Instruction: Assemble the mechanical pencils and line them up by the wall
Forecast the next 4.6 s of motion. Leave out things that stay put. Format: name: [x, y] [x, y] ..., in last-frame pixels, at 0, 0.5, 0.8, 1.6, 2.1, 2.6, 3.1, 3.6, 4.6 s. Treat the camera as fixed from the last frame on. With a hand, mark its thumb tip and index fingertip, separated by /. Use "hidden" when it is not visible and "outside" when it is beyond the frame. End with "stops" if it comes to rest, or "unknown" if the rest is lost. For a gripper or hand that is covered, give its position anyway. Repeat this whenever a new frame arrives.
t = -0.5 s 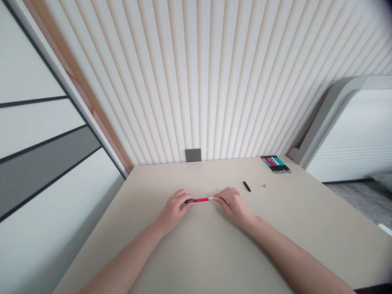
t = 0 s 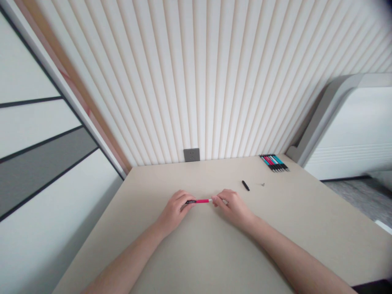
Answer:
pink mechanical pencil body: [200, 201] [200, 198] [200, 198] [201, 199] [200, 198] [200, 198] [196, 194] stops
small metal spring: hidden [234, 194] [234, 194] [234, 194] [234, 194] [234, 194] hidden hidden [220, 189]
right hand: [213, 198]/[215, 208] [257, 177]/[255, 177] [266, 181]/[266, 179] [234, 189]/[231, 189] [235, 194]/[237, 197] [226, 194]/[224, 196] [215, 203]/[211, 203] [221, 194]/[216, 193] [221, 188]/[220, 188]

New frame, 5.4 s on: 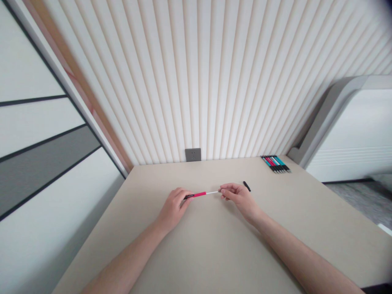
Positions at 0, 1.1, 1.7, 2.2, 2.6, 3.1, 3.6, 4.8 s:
black pencil grip section: [247, 186] [247, 186] [247, 181] [244, 178] [227, 184] [223, 189] [214, 196] [214, 198]
small metal spring: [219, 191] [214, 197] [215, 193] [215, 192] [214, 191] [214, 193] hidden hidden
right hand: [221, 191]/[220, 189] [218, 198]/[217, 200] [240, 179]/[238, 180] [242, 179]/[239, 176] [232, 183]/[230, 180] [228, 187]/[226, 185] [220, 199]/[219, 195] [220, 198]/[218, 201]

